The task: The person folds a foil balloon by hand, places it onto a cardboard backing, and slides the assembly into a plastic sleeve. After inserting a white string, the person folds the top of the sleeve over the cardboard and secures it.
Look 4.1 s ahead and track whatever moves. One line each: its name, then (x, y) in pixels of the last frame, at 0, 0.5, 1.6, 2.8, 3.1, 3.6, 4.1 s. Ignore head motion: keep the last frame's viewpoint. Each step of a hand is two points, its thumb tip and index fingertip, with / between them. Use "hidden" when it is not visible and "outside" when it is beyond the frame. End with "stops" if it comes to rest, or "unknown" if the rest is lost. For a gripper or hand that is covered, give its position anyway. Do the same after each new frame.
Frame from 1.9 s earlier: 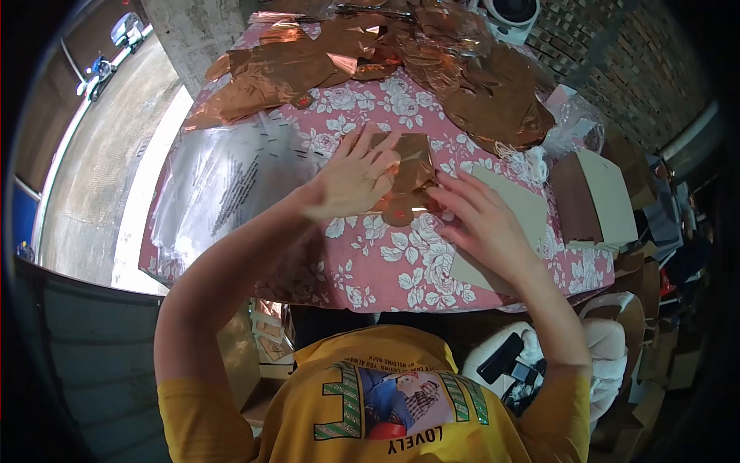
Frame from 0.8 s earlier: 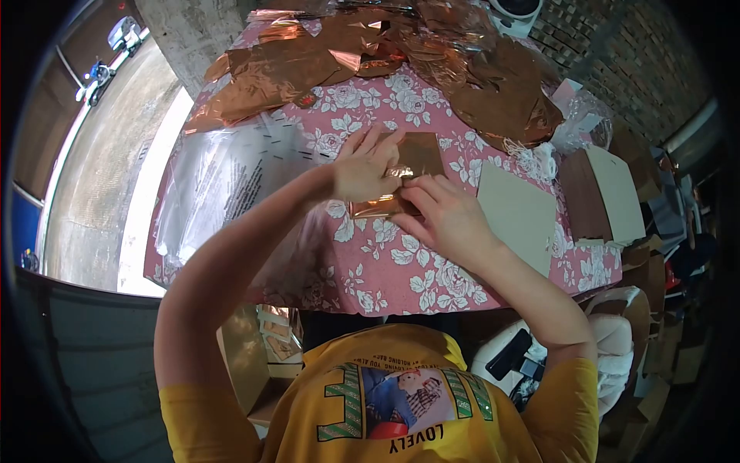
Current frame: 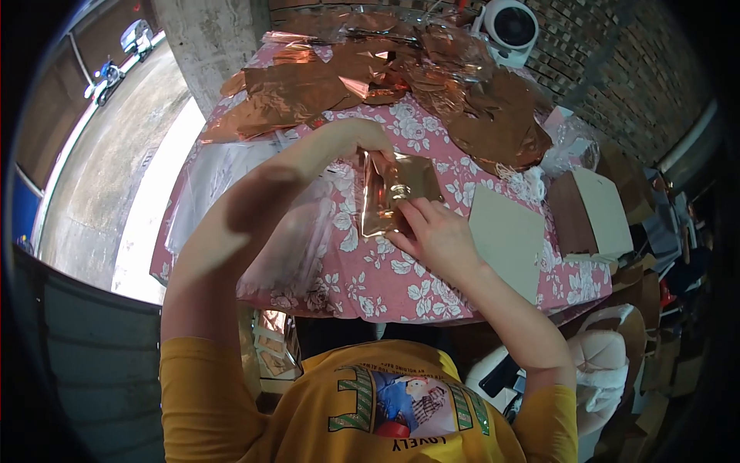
folded copper foil balloon: (400, 192) (416, 184) (485, 254) (484, 269) (486, 268) (501, 269) (505, 275)
cardboard backing card: (504, 245) (504, 245) (437, 254) (430, 256) stops
tangle of white string: (519, 185) (519, 185) (519, 185) (529, 184) (513, 151) (466, 195) (458, 215)
left hand: (394, 162)/(391, 161) (403, 139)/(401, 145) (421, 295)/(442, 250) (520, 184)/(523, 175) (513, 137)/(509, 137) (459, 171)/(459, 173) (446, 217)/(447, 214)
right hand: (395, 238)/(405, 207) (409, 222)/(417, 200) (512, 270)/(508, 272) (510, 287)/(502, 286) (510, 288)/(503, 287) (529, 289)/(524, 289) (531, 293)/(527, 294)

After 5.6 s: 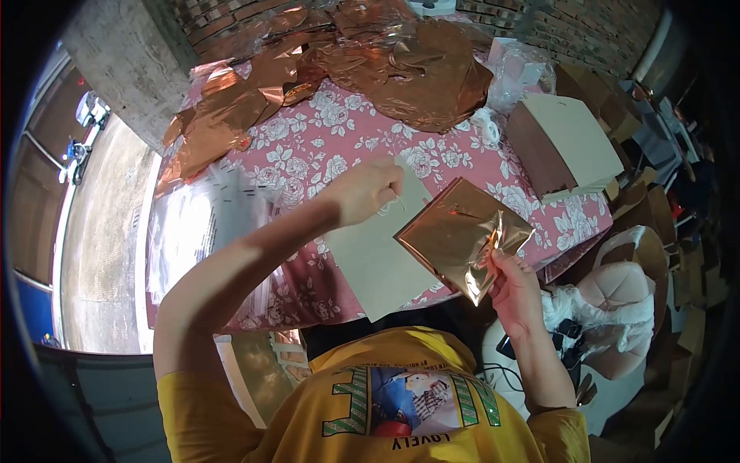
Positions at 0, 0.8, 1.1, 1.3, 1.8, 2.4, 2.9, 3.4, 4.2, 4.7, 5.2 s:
folded copper foil balloon: (465, 237) (447, 210) (423, 192) (437, 190) (498, 184) (483, 179) (420, 192) (380, 222) (361, 213) stops
cardboard backing card: (384, 237) (384, 237) (384, 237) (384, 237) (384, 237) (364, 221) stops
tangle of white string: (391, 199) (365, 206) (344, 217) (357, 215) (360, 198) (366, 179) (352, 216) hidden hidden hidden hidden
left hand: (389, 195)/(394, 190) (353, 202)/(362, 178) (330, 206)/(333, 180) (360, 229)/(355, 199) (362, 206)/(360, 197) (376, 219)/(378, 197) (325, 220)/(326, 205) (333, 221)/(334, 184) (378, 273)/(390, 211) (374, 269)/(387, 216) (316, 200)/(318, 184)
right hand: (499, 252)/(496, 253) (487, 230)/(480, 231) (458, 216)/(457, 214) (471, 216)/(468, 212) (528, 211)/(524, 210) (515, 204)/(510, 204) (461, 216)/(454, 214) (402, 244)/(398, 241) (391, 235)/(386, 236) (409, 198)/(411, 170) unknown

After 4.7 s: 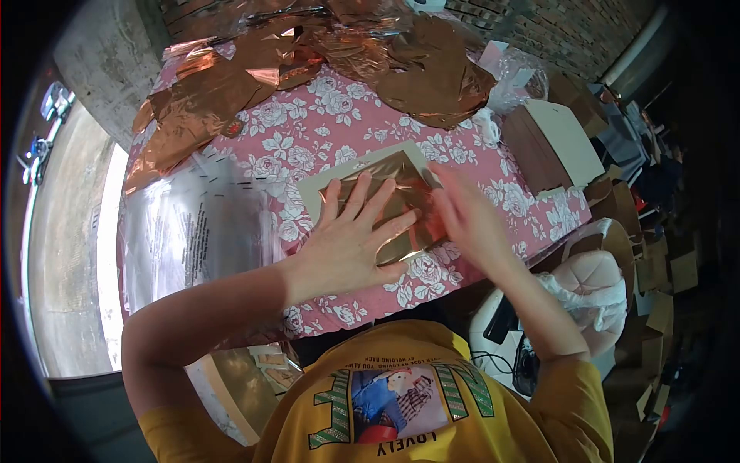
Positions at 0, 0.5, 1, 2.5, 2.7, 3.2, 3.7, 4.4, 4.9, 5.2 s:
folded copper foil balloon: (387, 208) (384, 213) (380, 217) (384, 219) (380, 218) (377, 217) (383, 213) (399, 209) (396, 211) (408, 211)
cardboard backing card: (377, 208) (377, 208) (377, 208) (377, 208) (377, 208) (377, 208) (377, 208) (391, 209) (389, 212) (407, 211)
left hand: (397, 266)/(411, 212) (348, 195)/(344, 177) (350, 225)/(346, 216) (330, 202)/(328, 175) (346, 218)/(346, 201) (387, 270)/(366, 197) (383, 269)/(365, 195) (378, 271)/(367, 197) (381, 267)/(365, 194) (366, 266)/(326, 192)

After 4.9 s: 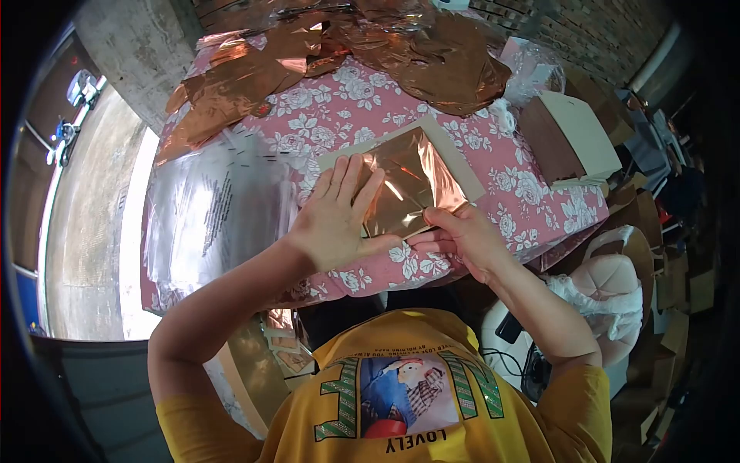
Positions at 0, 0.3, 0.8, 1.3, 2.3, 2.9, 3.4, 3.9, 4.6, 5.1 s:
folded copper foil balloon: (407, 185) (419, 187) (479, 191) (531, 197) (485, 187) (485, 189) (505, 192) (517, 241) (455, 282) (459, 284)
cardboard backing card: (401, 188) (421, 187) (473, 188) (522, 195) (478, 185) (478, 187) (495, 190) (504, 239) (441, 283) (448, 284)
clear plastic sleeve: hidden (206, 222) (222, 225) (351, 159) (220, 214) (222, 212) (237, 210) (386, 216) (418, 214) (411, 218)
left hand: (390, 240)/(378, 168) (373, 231)/(340, 160) (245, 223)/(216, 201) (346, 175)/(342, 151) (252, 234)/(242, 214) (233, 224)/(223, 221) (213, 202)/(211, 195) (383, 210)/(383, 181) (387, 219)/(387, 201) (366, 259)/(366, 221)
right hand: (429, 208)/(419, 218) (452, 218)/(445, 214) (509, 220)/(501, 220) (554, 231)/(544, 235) (514, 217)/(504, 223) (515, 217)/(504, 224) (532, 222)/(521, 227) (545, 276)/(533, 279) (496, 301)/(486, 306) (498, 303)/(488, 308)

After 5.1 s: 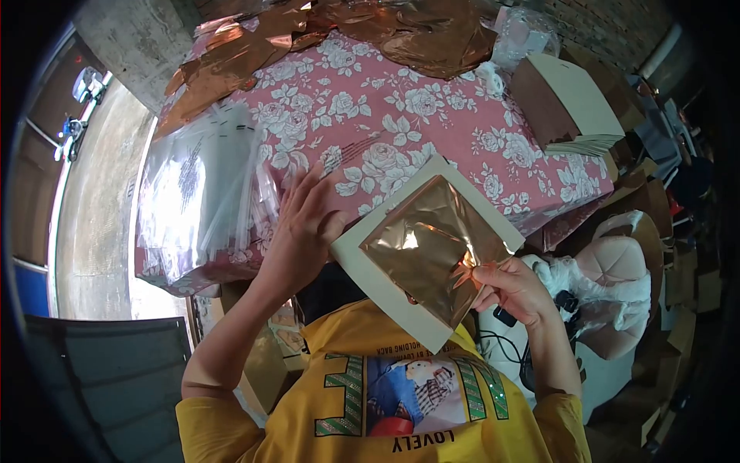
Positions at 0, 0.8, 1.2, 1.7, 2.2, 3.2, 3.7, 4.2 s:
folded copper foil balloon: (437, 248) (450, 238) (453, 233) (462, 232) (464, 232) (469, 240) (463, 233) (446, 221)
cardboard backing card: (430, 251) (444, 240) (448, 235) (456, 235) (459, 235) (463, 244) (457, 237) (441, 224)
clear plastic sleeve: (368, 166) (379, 157) (377, 148) (373, 152) (382, 151) (408, 144) (405, 146) (399, 139)
left hand: (333, 216)/(332, 176) (352, 230)/(349, 173) (341, 230)/(345, 196) (346, 222)/(344, 202) (347, 227)/(351, 205) (386, 202)/(385, 193) (381, 199)/(386, 191) (385, 204)/(385, 171)
right hand: (481, 270)/(471, 276) (492, 258)/(485, 266) (495, 253)/(488, 266) (502, 252)/(496, 260) (504, 252)/(499, 263) (508, 263)/(500, 270) (499, 256)/(491, 263) (481, 248)/(474, 254)

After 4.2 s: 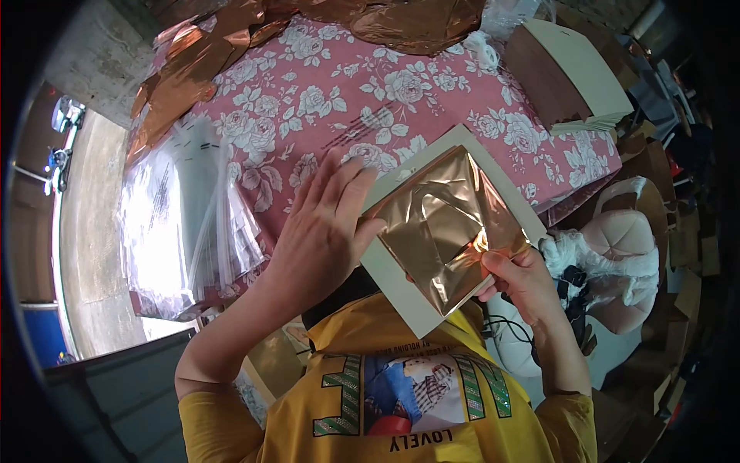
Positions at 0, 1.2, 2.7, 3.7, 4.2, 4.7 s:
folded copper foil balloon: (445, 226) (439, 221) (419, 223) (423, 212) (422, 220) (429, 236)
cardboard backing card: (439, 229) (435, 222) (412, 227) (415, 218) (413, 228) (422, 244)
clear plastic sleeve: (379, 146) (383, 171) (363, 175) (363, 159) (365, 169) (368, 179)
left hand: (372, 221)/(367, 184) (367, 255)/(362, 199) (381, 247)/(385, 270) (369, 235)/(374, 185) (366, 246)/(356, 181) (359, 186)/(364, 143)
right hand: (486, 255)/(478, 260) (476, 249)/(466, 255) (462, 246)/(451, 255) (457, 247)/(447, 252) (462, 252)/(451, 253) (472, 263)/(461, 270)

